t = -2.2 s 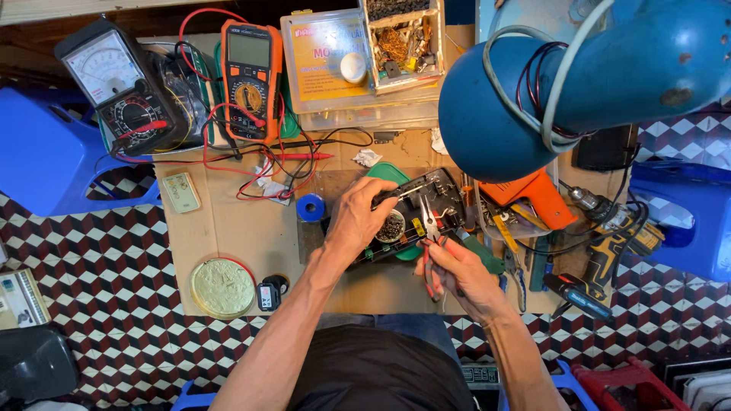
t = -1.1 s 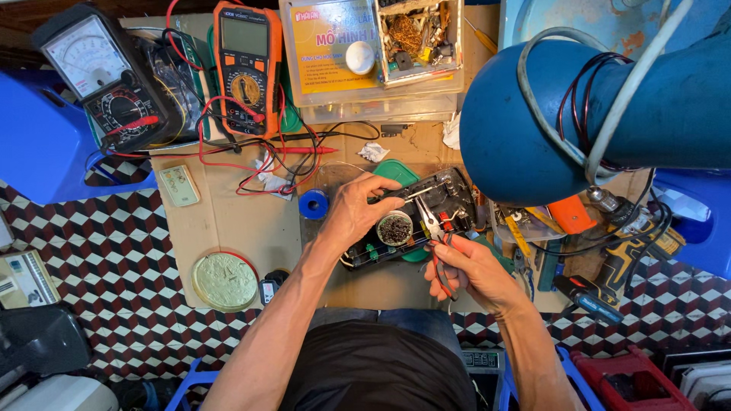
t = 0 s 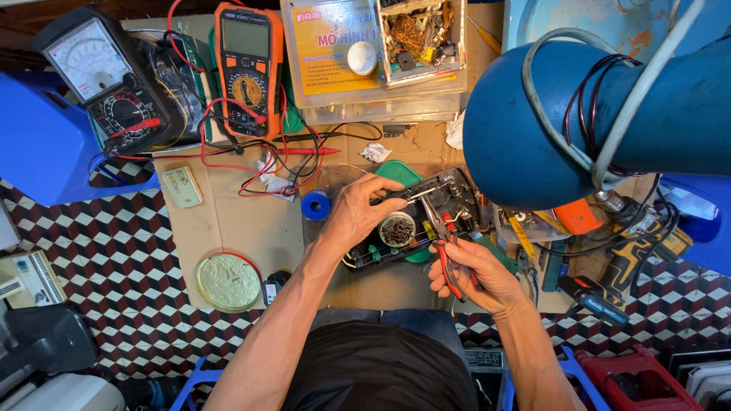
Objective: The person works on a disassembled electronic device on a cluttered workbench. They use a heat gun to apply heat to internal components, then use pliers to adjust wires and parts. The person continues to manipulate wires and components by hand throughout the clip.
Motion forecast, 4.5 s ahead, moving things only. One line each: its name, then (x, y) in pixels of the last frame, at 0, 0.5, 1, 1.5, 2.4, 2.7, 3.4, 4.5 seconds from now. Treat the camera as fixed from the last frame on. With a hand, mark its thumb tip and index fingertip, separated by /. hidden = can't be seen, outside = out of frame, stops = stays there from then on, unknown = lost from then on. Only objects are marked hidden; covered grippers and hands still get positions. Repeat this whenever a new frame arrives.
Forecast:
right hand: (452, 246)/(434, 249) (450, 245)/(432, 249) (445, 248)/(428, 249) (446, 247)/(429, 251) (439, 250)/(432, 256) (442, 249)/(435, 257) (445, 246)/(442, 257) (432, 255)/(439, 260)

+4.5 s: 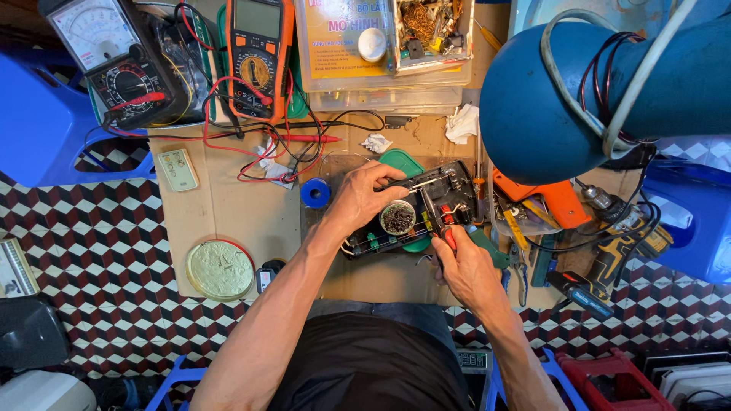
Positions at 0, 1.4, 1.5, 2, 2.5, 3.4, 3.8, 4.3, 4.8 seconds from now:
red-handled needle-nose pliers: (440, 228) (469, 273) (461, 258) (429, 228) (426, 228) (424, 226) stops
right hand: (436, 241)/(442, 247) (464, 288)/(456, 289) (460, 277)/(452, 278) (429, 242)/(430, 244) (425, 241)/(433, 245) (422, 241)/(429, 244) (418, 240)/(426, 243) (417, 240)/(427, 243) (422, 247)/(430, 243)

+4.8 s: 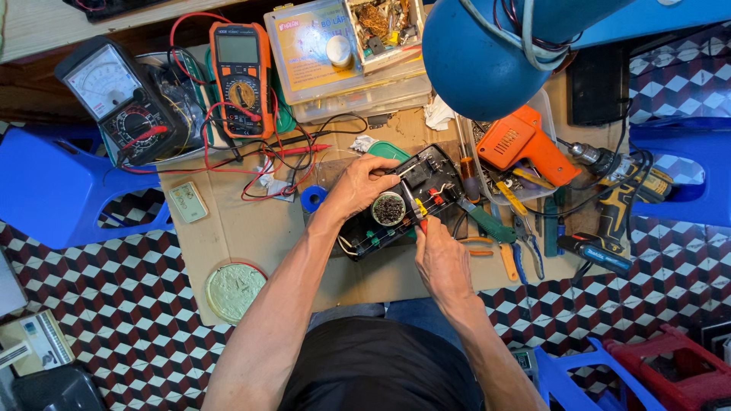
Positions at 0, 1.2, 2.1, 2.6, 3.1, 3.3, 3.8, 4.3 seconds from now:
red-handled needle-nose pliers: (418, 215) (458, 242) stops
orange soldering gun: (520, 142) (520, 142) (526, 144) (505, 263) (448, 269) (445, 269) stops
thin solder wire: hidden hidden hidden hidden (328, 176) (329, 183) (352, 185) (384, 171)
left hand: (397, 181)/(398, 167) (399, 179)/(392, 167) (360, 198)/(357, 191) (339, 186)/(339, 176) (334, 185)/(333, 178) (329, 192)/(331, 181) (350, 186)/(348, 181) (382, 171)/(383, 170)
right hand: (422, 231)/(429, 227) (512, 224)/(511, 222) (547, 167)/(557, 132) (462, 284)/(476, 251) (439, 289)/(422, 273) (441, 290)/(430, 274) (446, 290)/(435, 274) (447, 286)/(441, 272)

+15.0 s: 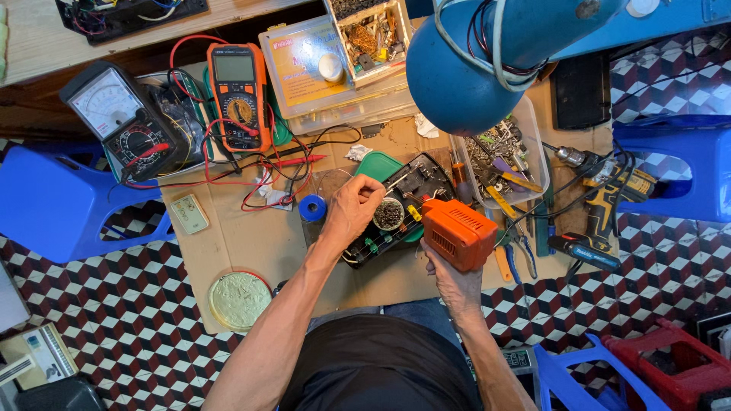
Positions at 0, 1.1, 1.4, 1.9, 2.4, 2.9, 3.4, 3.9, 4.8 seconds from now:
orange soldering gun: (458, 234) (533, 193) (521, 160) stops
opened black electronic device: (394, 211) (394, 211) (394, 211) (384, 222) (393, 222) (367, 219) (371, 225) stops
short white wire: hidden (445, 269) (445, 269) (445, 269) (445, 269) (445, 269) (445, 269) (445, 269) (404, 239)
thin solder wire: (384, 188) (307, 192) (306, 215) hidden hidden hidden hidden hidden hidden
left hand: (382, 192)/(378, 190) (300, 191)/(300, 191) (303, 220)/(300, 218) (356, 265)/(351, 257) (392, 266)/(372, 211) (349, 247)/(354, 192) (292, 243)/(302, 247) (335, 250)/(337, 249) (402, 214)/(409, 209)
right hand: (425, 249)/(439, 228) (539, 216)/(566, 201) (524, 181)/(551, 159) (447, 227)/(443, 217) (463, 210)/(461, 189) (448, 227)/(444, 213) (467, 235)/(463, 251) (448, 268)/(449, 275) (424, 234)/(421, 213)

